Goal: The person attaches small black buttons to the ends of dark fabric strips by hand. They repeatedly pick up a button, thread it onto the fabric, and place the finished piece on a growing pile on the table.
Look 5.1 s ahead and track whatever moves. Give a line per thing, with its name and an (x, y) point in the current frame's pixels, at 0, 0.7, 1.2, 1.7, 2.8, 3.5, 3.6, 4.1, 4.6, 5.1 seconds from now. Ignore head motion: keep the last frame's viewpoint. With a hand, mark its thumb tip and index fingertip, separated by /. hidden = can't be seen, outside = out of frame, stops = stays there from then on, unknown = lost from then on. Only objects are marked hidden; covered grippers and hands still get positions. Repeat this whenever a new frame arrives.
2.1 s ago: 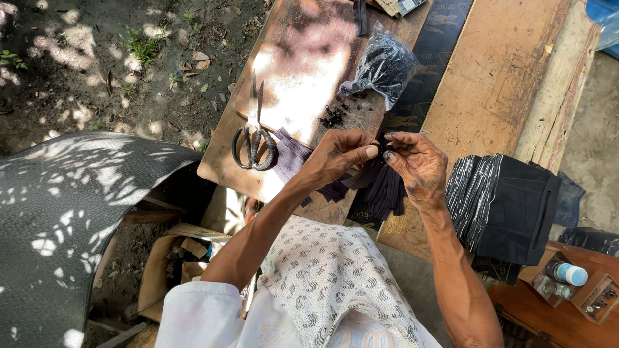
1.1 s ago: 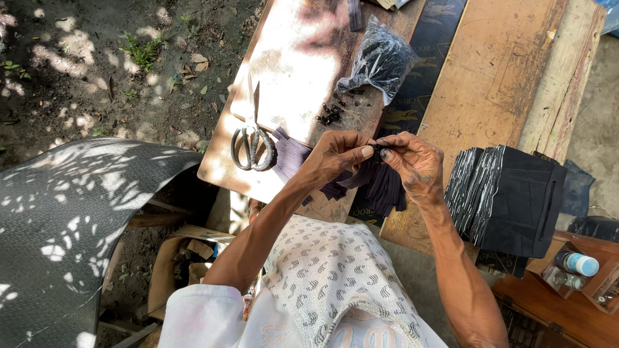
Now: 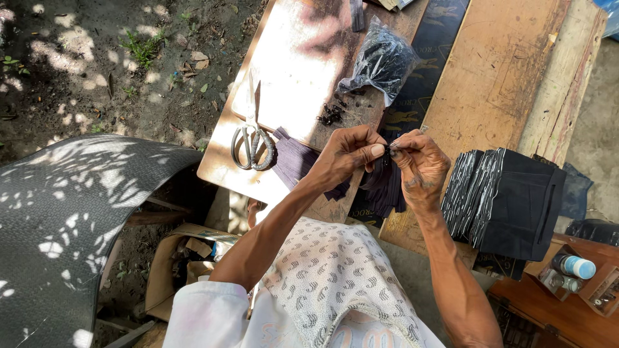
dark fabric zipper strip: hidden hidden hidden hidden hidden hidden hidden (350, 176) (377, 147) (367, 163)
small black slider button: (389, 149) (386, 145) (382, 145) (376, 145) hidden hidden hidden hidden hidden hidden
left hand: (382, 148)/(381, 152) (379, 147)/(379, 149) (374, 137)/(368, 147) (373, 132)/(363, 151) (341, 140)/(342, 133) (339, 141)/(338, 149) (340, 141)/(335, 146) (353, 187)/(355, 161) (372, 164)/(373, 155) (370, 148)/(368, 137)
right hand: (392, 152)/(397, 146) (392, 148)/(406, 139) (385, 152)/(387, 144) (379, 144)/(380, 144) (425, 166)/(430, 156) (389, 181)/(387, 173) (375, 182)/(371, 177) (350, 184)/(357, 177) (382, 152)/(391, 132) (379, 154)/(380, 142)

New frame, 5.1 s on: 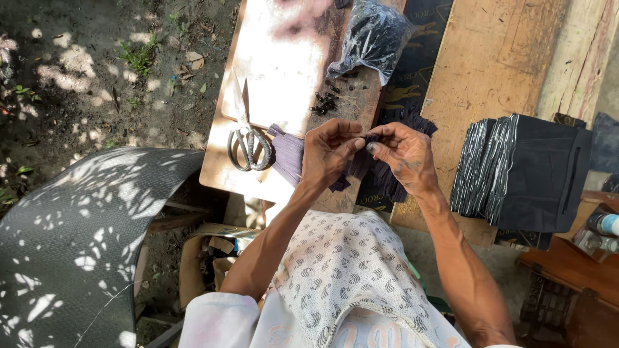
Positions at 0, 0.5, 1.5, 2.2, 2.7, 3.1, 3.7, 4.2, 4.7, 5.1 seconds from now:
dark fabric zipper strip: (361, 158) (362, 157) (331, 164) (327, 157) (341, 158) (351, 168) (350, 170) (351, 166) (355, 151) (359, 157)
small black slider button: hidden hidden hidden (341, 95) (370, 117) (370, 135) (367, 141) (366, 137) (359, 132) (357, 132)
left hand: (362, 141)/(359, 129) (364, 144)/(364, 138) (333, 154)/(331, 156) (328, 145)/(329, 150) (342, 138)/(347, 138) (358, 142)/(362, 146) (360, 143)/(358, 154) (359, 140)/(358, 150) (353, 131)/(347, 145) (354, 140)/(352, 149)
right hand: (371, 148)/(372, 134) (372, 138)/(372, 137) (352, 98)/(352, 95) (343, 97)/(345, 94) (381, 113)/(378, 110) (378, 135)/(375, 126) (374, 141)/(371, 134) (368, 139)/(367, 130) (366, 139)/(366, 118) (375, 151)/(374, 117)

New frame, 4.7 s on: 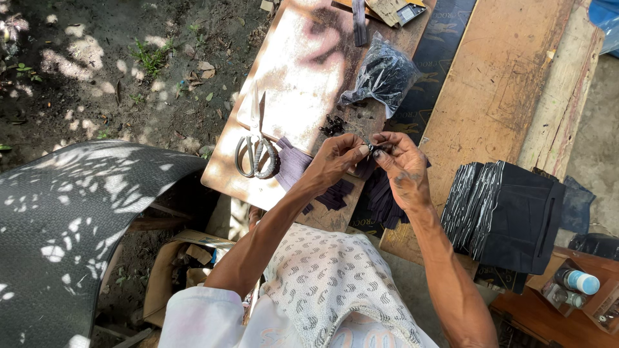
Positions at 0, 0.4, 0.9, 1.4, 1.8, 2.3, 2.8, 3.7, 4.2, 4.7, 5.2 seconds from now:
dark fabric zipper strip: (366, 166) (370, 172) (371, 174) (369, 174) (367, 176) (367, 177) (367, 178) (370, 177) (374, 176) (376, 174) (372, 169)
left hand: (367, 147)/(358, 160) (368, 154)/(362, 164) (374, 161)/(360, 169) (373, 160)/(362, 168) (373, 157)/(362, 166) (373, 158)/(367, 166) (373, 158)/(364, 167) (374, 155)/(369, 161) (374, 155)/(373, 160) (373, 152)/(377, 152) (371, 146)/(359, 159)
right hand: (378, 155)/(380, 137) (387, 167)/(388, 137) (385, 171)/(387, 141) (385, 167)/(387, 152) (385, 163)/(388, 148) (385, 164)/(387, 149) (385, 165)/(386, 151) (382, 156)/(386, 150) (386, 160)/(390, 153) (387, 157)/(398, 146) (382, 158)/(392, 151)

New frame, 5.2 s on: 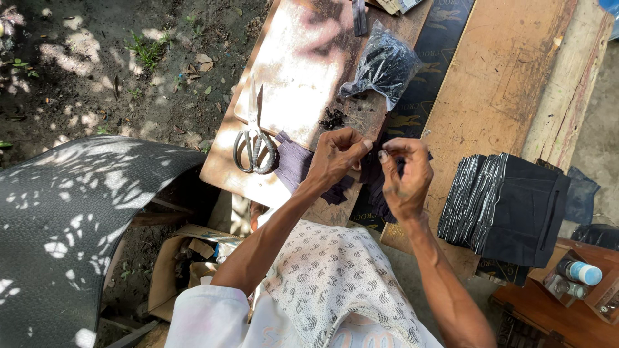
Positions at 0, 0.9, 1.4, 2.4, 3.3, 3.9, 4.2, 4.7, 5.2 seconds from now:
left hand: (371, 141)/(358, 154) (368, 137)/(360, 153) (368, 139)/(358, 153) (364, 145)/(361, 145) (358, 156)/(355, 153) (358, 171)/(360, 159) (354, 172)/(363, 154) (361, 169)/(361, 154) (341, 169)/(353, 160)
right hand: (382, 153)/(392, 145) (378, 151)/(377, 154) (381, 153)/(377, 153) (356, 182)/(361, 179) (356, 176)/(358, 176) (352, 178)/(356, 176) (358, 171)/(358, 164) (341, 181)/(344, 175) (344, 175)/(342, 167)

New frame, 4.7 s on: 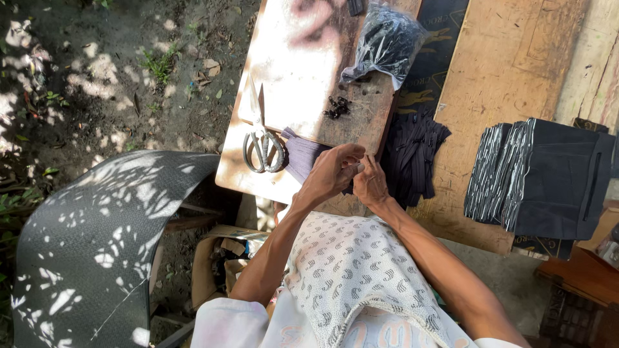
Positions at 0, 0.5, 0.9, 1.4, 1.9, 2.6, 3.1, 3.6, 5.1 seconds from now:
dark fabric zipper strip: hidden (350, 173) (354, 159) (348, 138) (359, 165) (365, 157) (366, 153) (357, 165) (332, 157)
left hand: (367, 165)/(366, 148) (347, 166)/(359, 154) (348, 156)/(353, 148) (341, 136)/(341, 135) (332, 135)/(334, 137) (369, 138)/(367, 121) (363, 128)/(360, 128) (361, 155)/(356, 151) (333, 140)/(332, 151)
right hand: (355, 175)/(357, 168) (356, 169)/(353, 160) (360, 150)/(361, 144) (375, 142)/(385, 116) (383, 137)/(387, 114) (378, 132)/(376, 127) (375, 130)/(375, 128) (369, 135)/(365, 134) (360, 119)/(357, 115)

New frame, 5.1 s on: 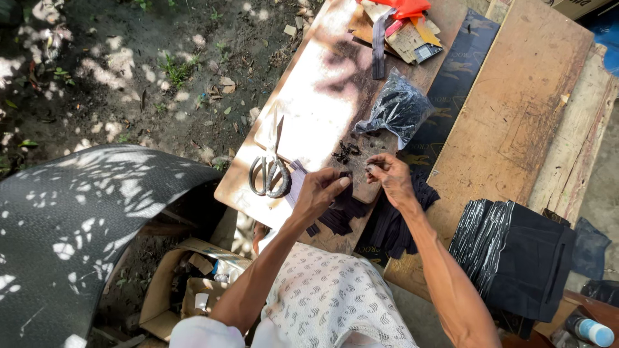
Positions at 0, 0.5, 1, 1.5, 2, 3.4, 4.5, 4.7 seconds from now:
dark fabric zipper strip: (345, 193) (367, 206) (372, 213) (371, 214) (375, 203) (382, 205) stops
small black slider button: (368, 169) (390, 176) (394, 185) (391, 188) (383, 177) (387, 186) (393, 189) (393, 189)
left hand: (350, 179)/(345, 188) (374, 185)/(374, 188) (386, 191)/(382, 197) (384, 189)/(381, 195) (377, 181)/(376, 187) (383, 195)/(375, 201) (387, 193)/(382, 198) (385, 194)/(387, 193)
right hand: (371, 165)/(369, 161) (402, 176)/(399, 169) (403, 187)/(402, 176) (397, 191)/(396, 182) (397, 185)/(394, 171) (396, 202)/(404, 173) (402, 196)/(403, 183) (401, 196)/(403, 183)

